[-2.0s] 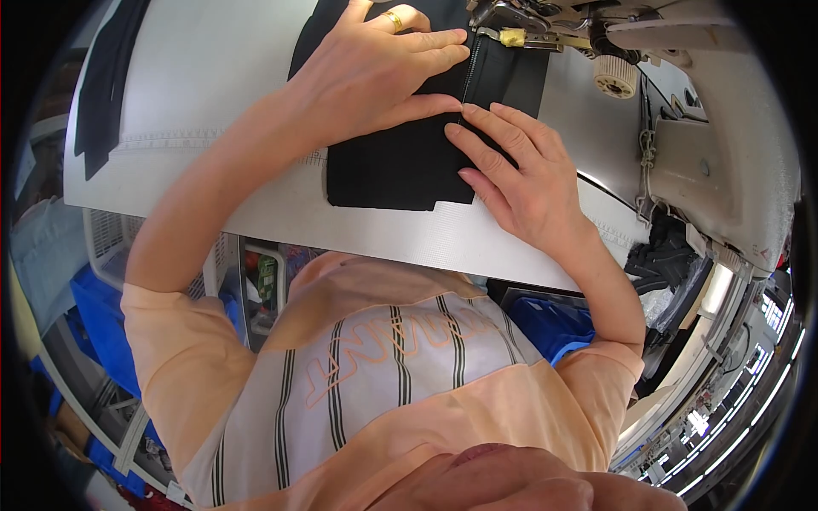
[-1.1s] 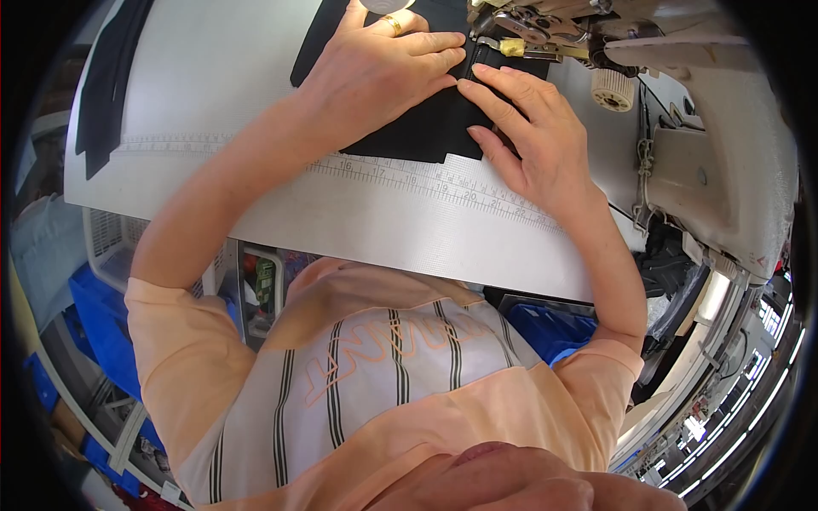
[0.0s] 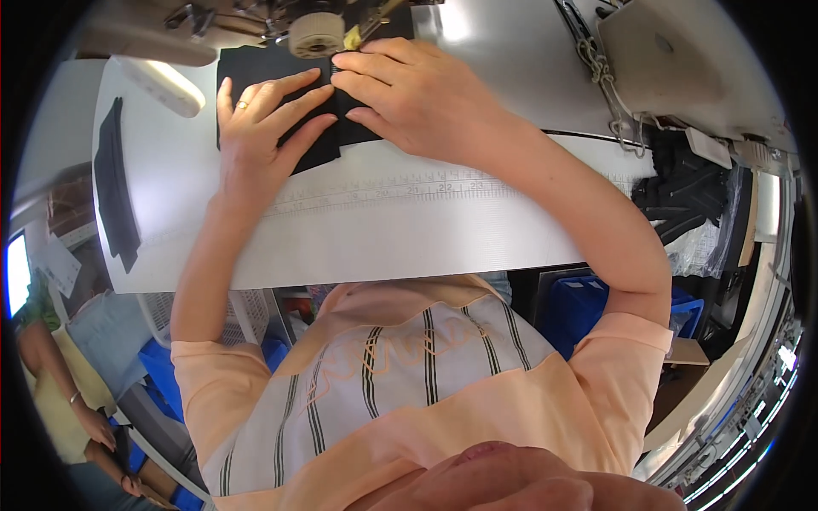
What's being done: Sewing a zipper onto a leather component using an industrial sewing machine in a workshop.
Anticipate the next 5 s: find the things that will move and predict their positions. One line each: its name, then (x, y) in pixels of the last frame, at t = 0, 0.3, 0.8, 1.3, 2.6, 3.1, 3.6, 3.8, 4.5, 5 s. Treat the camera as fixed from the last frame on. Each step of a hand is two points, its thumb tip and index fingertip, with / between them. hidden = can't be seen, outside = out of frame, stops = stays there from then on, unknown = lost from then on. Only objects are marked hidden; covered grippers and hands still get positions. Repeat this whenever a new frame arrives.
black zippered panel with lining flap: (326, 83) (322, 85) (357, 71) (363, 71) (364, 62) (365, 59) (366, 54) (363, 52) stops
left hand: (326, 119)/(325, 91) (323, 118)/(326, 91) (340, 114)/(342, 86) (348, 124)/(346, 84) (348, 112)/(348, 73) (355, 107)/(349, 58) (347, 104)/(333, 62) (347, 102)/(334, 58) (351, 95)/(344, 56) (350, 101)/(341, 59)
right hand: (359, 109)/(349, 79) (373, 88)/(352, 64) (382, 90)/(363, 73) (385, 99)/(360, 79) (400, 13)/(388, 40) (383, 77)/(363, 53) unknown

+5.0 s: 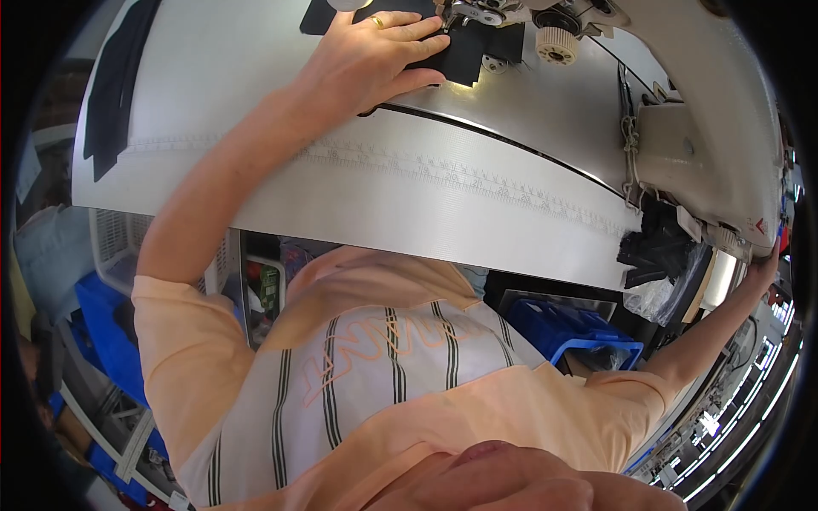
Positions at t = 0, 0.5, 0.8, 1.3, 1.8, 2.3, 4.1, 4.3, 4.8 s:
black zippered panel with lining flap: (441, 38) (496, 52) (515, 76) (522, 81) stops
black zippered panel: (115, 84) (115, 84) (115, 84) (115, 84) (115, 84) (113, 141) (295, 151) (295, 149) (305, 152)
left hand: (435, 82)/(446, 43) (472, 157)/(495, 97) (417, 166)/(448, 112) (447, 165)/(473, 115) (275, 136)/(257, 101) (197, 126)/(189, 104) (335, 63)/(334, 68) (337, 61)/(340, 65) (341, 61)/(339, 71)
right hand: (771, 240)/(766, 231) (777, 228)/(773, 225) (776, 229)/(772, 225) (775, 219)/(775, 214) unknown

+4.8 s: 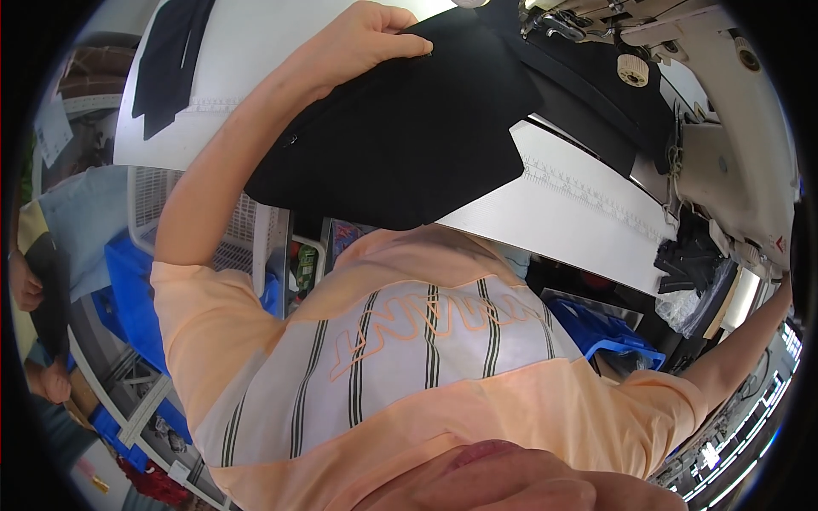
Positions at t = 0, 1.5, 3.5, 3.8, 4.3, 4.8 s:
black zippered panel with lining flap: (601, 97) (601, 97) (601, 97) (578, 102) (577, 90) (577, 88)
black zippered panel: (396, 128) (204, 76) stops
left hand: (426, 50)/(421, 59) (351, 44)/(364, 6) (530, 139)/(556, 119) (460, 37)/(494, 24) (477, 61)/(520, 47) (474, 57)/(521, 39)

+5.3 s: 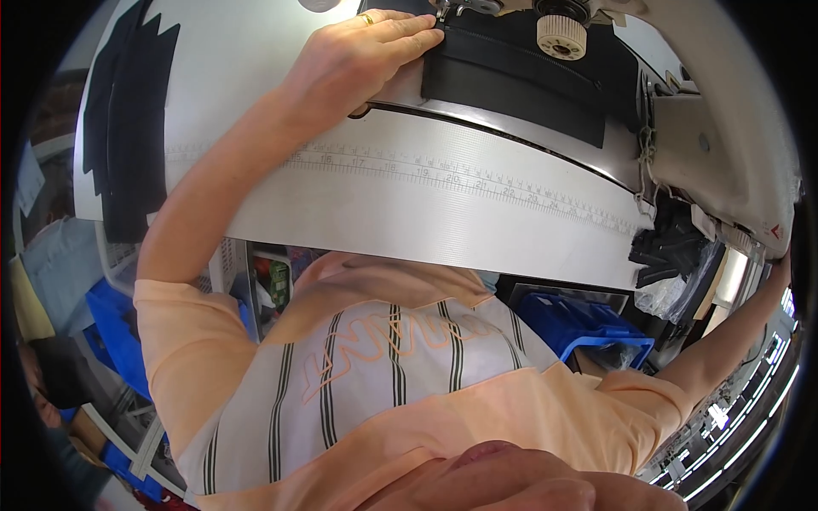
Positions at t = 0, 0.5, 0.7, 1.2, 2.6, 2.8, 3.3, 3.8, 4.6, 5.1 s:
black zippered panel with lining flap: (521, 69) (521, 67) (523, 65) (522, 65) (461, 152) (460, 153) (462, 156) (461, 152) (412, 170) (406, 172)
left hand: (398, 51)/(441, 29) (404, 45)/(442, 26) (401, 45)/(439, 27) (407, 46)/(434, 26) (318, 127)/(352, 113) (356, 168)/(383, 154) (366, 168)/(385, 145) (348, 128)/(376, 90) (340, 83)/(379, 61) (343, 98)/(365, 70)

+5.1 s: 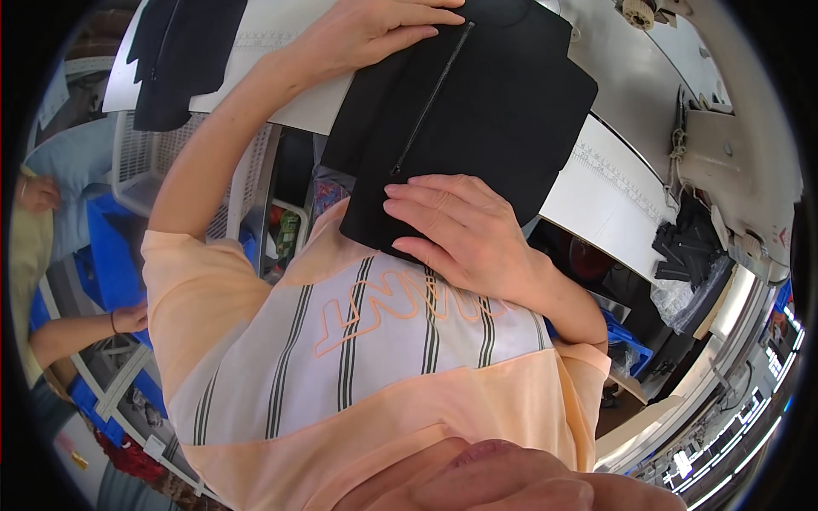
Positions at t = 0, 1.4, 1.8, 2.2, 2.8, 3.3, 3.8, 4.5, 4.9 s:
black zippered panel with lining flap: (467, 118) (568, 76) (575, 63) (577, 61) (576, 58) (580, 81) (558, 67) (577, 42) (576, 46)
left hand: (429, 34)/(454, 17) (478, 44)/(491, 36) (509, 25)/(490, 39) (510, 26)/(492, 34) (505, 28)/(493, 32) (471, 53)/(509, 49) (469, 69)/(494, 63) (494, 21)/(526, 10) (485, 28)/(511, 16)
right hand: (398, 248)/(393, 206) (567, 143)/(575, 113) (500, 133)/(510, 82) (520, 104)/(509, 67) (519, 93)/(507, 54) (564, 136)/(565, 111) (635, 98)/(641, 71) (557, 32)/(553, 18) (537, 37)/(542, 28)

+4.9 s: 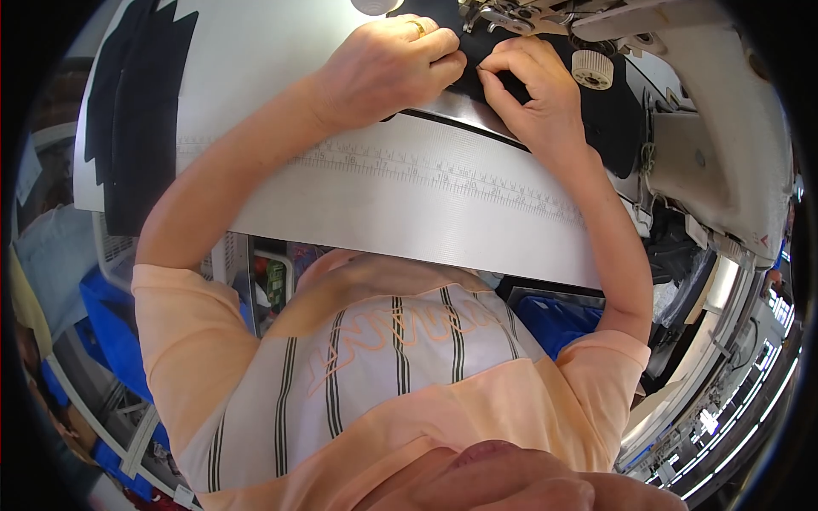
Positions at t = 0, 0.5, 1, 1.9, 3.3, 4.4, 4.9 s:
black zippered panel with lining flap: (524, 79) (525, 70) (528, 65) (535, 65) (544, 72) (536, 67) (520, 67)
left hand: (424, 75)/(449, 57) (429, 70)/(455, 48) (431, 70)/(457, 51) (436, 60)/(459, 43) (442, 62)/(454, 43) (437, 56)/(461, 42) (427, 63)/(457, 43)
right hand: (481, 77)/(485, 66) (498, 50)/(501, 43) (497, 66)/(498, 58) (777, 255)/(773, 246) (776, 262)/(774, 246) (757, 261)/(758, 242) (515, 78)/(503, 55)

